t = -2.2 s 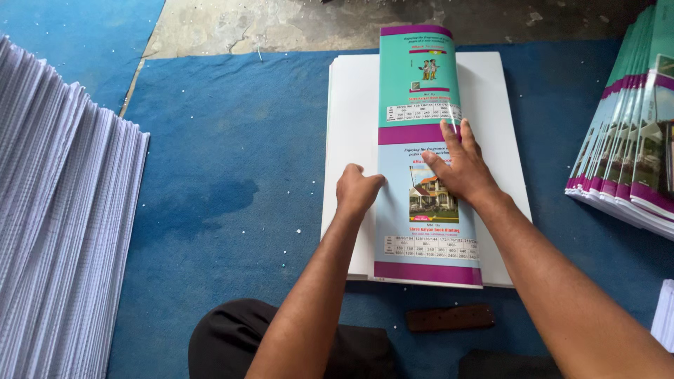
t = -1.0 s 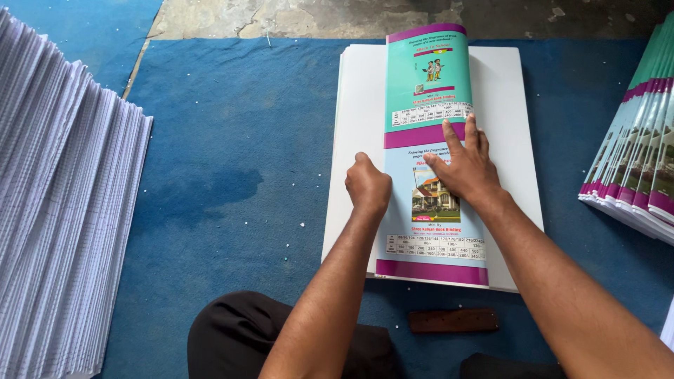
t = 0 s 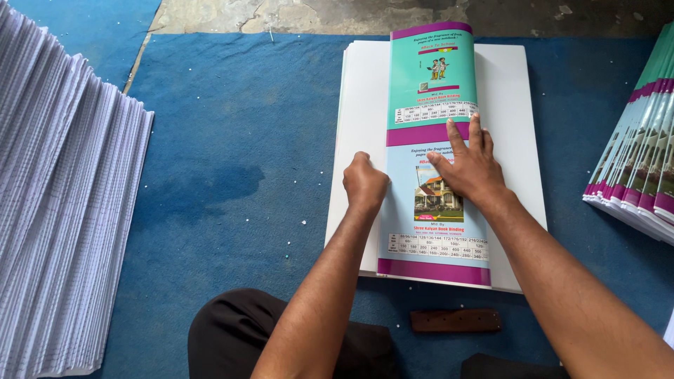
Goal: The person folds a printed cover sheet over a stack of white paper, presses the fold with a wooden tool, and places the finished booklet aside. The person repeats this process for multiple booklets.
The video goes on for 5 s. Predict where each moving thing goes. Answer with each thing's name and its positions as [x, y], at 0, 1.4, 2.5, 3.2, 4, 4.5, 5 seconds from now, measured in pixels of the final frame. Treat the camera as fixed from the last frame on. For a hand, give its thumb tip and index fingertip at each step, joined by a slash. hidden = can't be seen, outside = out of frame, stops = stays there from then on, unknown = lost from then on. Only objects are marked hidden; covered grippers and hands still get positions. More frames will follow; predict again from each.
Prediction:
left hand: [376, 175]/[365, 157] [383, 170]/[389, 158] [386, 176]/[391, 170] [404, 194]/[404, 164] [402, 192]/[419, 151] stops
right hand: [428, 156]/[451, 122] [427, 158]/[449, 125] [427, 159]/[449, 125] [426, 161]/[445, 132] [453, 226]/[451, 197] [464, 335]/[467, 319] [468, 334]/[461, 329]

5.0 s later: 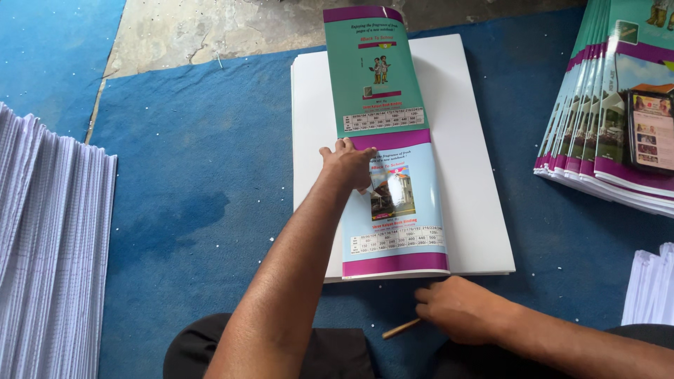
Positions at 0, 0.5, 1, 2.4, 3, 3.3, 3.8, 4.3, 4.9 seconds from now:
flat dark wooden tool: [417, 321] [412, 250] [438, 163] [423, 81] [422, 49] [416, 40] [422, 83] [430, 127] [437, 182]
left hand: [361, 192]/[375, 148] [365, 195]/[375, 150] [381, 195]/[373, 150] [378, 193]/[370, 149] [378, 189]/[370, 144] [377, 186]/[368, 141] [381, 187]/[373, 147] [384, 192]/[377, 142] [381, 193]/[374, 142]
right hand: [436, 321]/[430, 317] [426, 268]/[422, 261] [445, 171]/[431, 147] [426, 91]/[420, 72] [423, 60]/[426, 40] [419, 52]/[421, 30] [425, 92]/[421, 73] [434, 135]/[426, 116] [442, 191]/[425, 173]

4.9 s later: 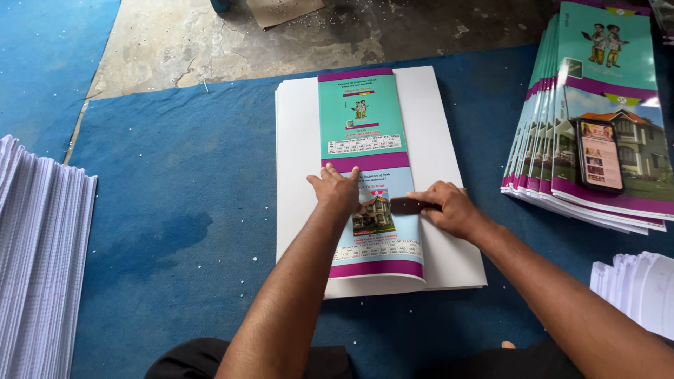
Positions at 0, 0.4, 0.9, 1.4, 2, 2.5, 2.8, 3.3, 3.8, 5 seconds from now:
teal and purple printed cover sheet: [368, 172] [368, 176] [366, 170] [363, 165] [360, 164] [360, 160] [361, 158] [357, 164] [338, 158] [233, 164]
flat dark wooden tool: [418, 206] [422, 238] [425, 225] [423, 226] [430, 261] [442, 247] [498, 229] [500, 259] stops
left hand: [365, 216]/[358, 168] [363, 217]/[356, 167] [364, 215]/[354, 163] [361, 206]/[351, 158] [360, 205]/[350, 160] [358, 197]/[357, 184] [407, 201]/[383, 199] [412, 224]/[384, 181] [376, 202]/[375, 200] [197, 207]/[186, 179]
right hand: [423, 215]/[407, 197] [436, 240]/[411, 225] [430, 232]/[415, 214] [428, 233]/[411, 216] [442, 262]/[416, 251] [447, 251]/[427, 229] [489, 218]/[483, 208] [467, 220]/[475, 204] [453, 225]/[466, 205] [449, 218]/[470, 200]

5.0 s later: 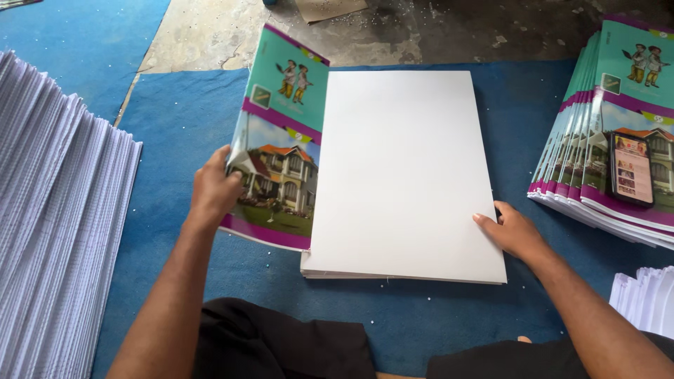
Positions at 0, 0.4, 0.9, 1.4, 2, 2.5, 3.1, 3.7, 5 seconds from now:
teal and purple printed cover sheet: [279, 137] [253, 154] [248, 166] stops
teal and purple printed cover sheet: [402, 172] [402, 172] [402, 172] [402, 172] [409, 163] [421, 173] [421, 173] [427, 169] [400, 153]
left hand: [236, 176]/[228, 150] [210, 198]/[199, 173] [197, 215]/[186, 195] [297, 201]/[294, 196] [311, 189]/[307, 187] [336, 204]/[330, 188] [355, 204]/[350, 188] [361, 196]/[368, 184] [363, 176]/[367, 182]
right hand: [475, 217]/[497, 203] [474, 219]/[493, 206] [474, 218]/[496, 208] [480, 208]/[491, 200] [501, 197]/[498, 189] [520, 199]/[523, 188] [501, 178]/[504, 165] [444, 201]/[439, 173] [398, 152]/[413, 122]

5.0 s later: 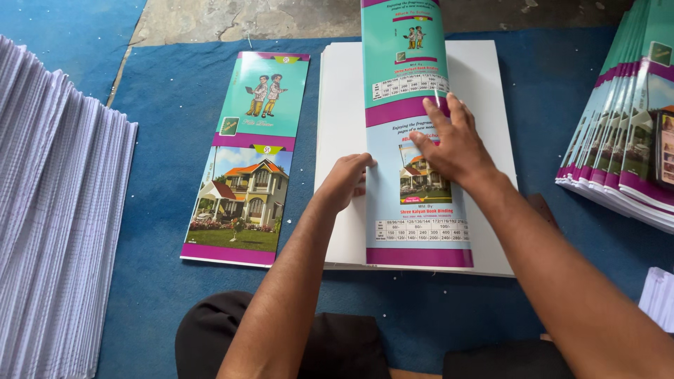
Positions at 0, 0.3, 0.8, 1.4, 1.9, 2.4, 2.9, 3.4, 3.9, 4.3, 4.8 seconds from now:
left hand: [373, 161]/[377, 167] [371, 161]/[376, 169] [370, 170]/[351, 157] [368, 174]/[353, 162] [366, 173]/[352, 160] [366, 174]/[351, 156] [369, 175]/[351, 156] [381, 172]/[386, 157] [399, 190]/[409, 144] [397, 186]/[409, 150] [404, 194]/[407, 152]
right hand: [411, 135]/[428, 101] [416, 144]/[435, 109] [412, 152]/[430, 117] [408, 155]/[427, 122] [407, 157]/[425, 123] [407, 157]/[426, 124] [408, 157]/[426, 125] [406, 157]/[425, 124] [414, 150]/[435, 113] [415, 153]/[435, 120] [413, 155]/[432, 123]

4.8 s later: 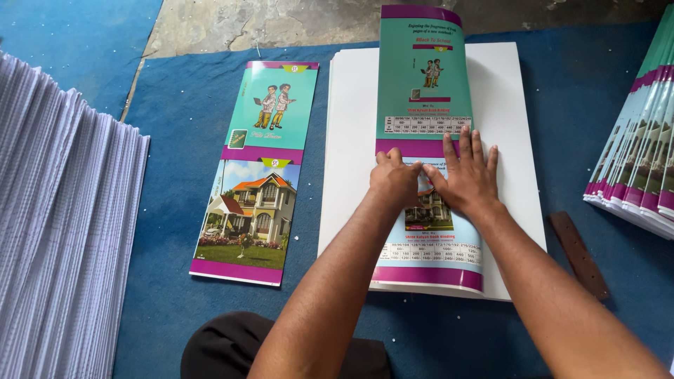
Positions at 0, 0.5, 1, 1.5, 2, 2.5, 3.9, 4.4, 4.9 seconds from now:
flat dark wooden tool: [577, 254] [577, 254] [577, 254] [576, 254] [573, 238] [503, 189] [467, 120] [464, 91] [465, 64]
right hand: [426, 167]/[447, 133] [438, 159]/[451, 134] [508, 192]/[517, 167] [571, 248]/[579, 231] [560, 232]/[567, 224] [504, 190]/[491, 171] [471, 128]/[462, 111] [467, 101]/[463, 82] [465, 74]/[467, 56]

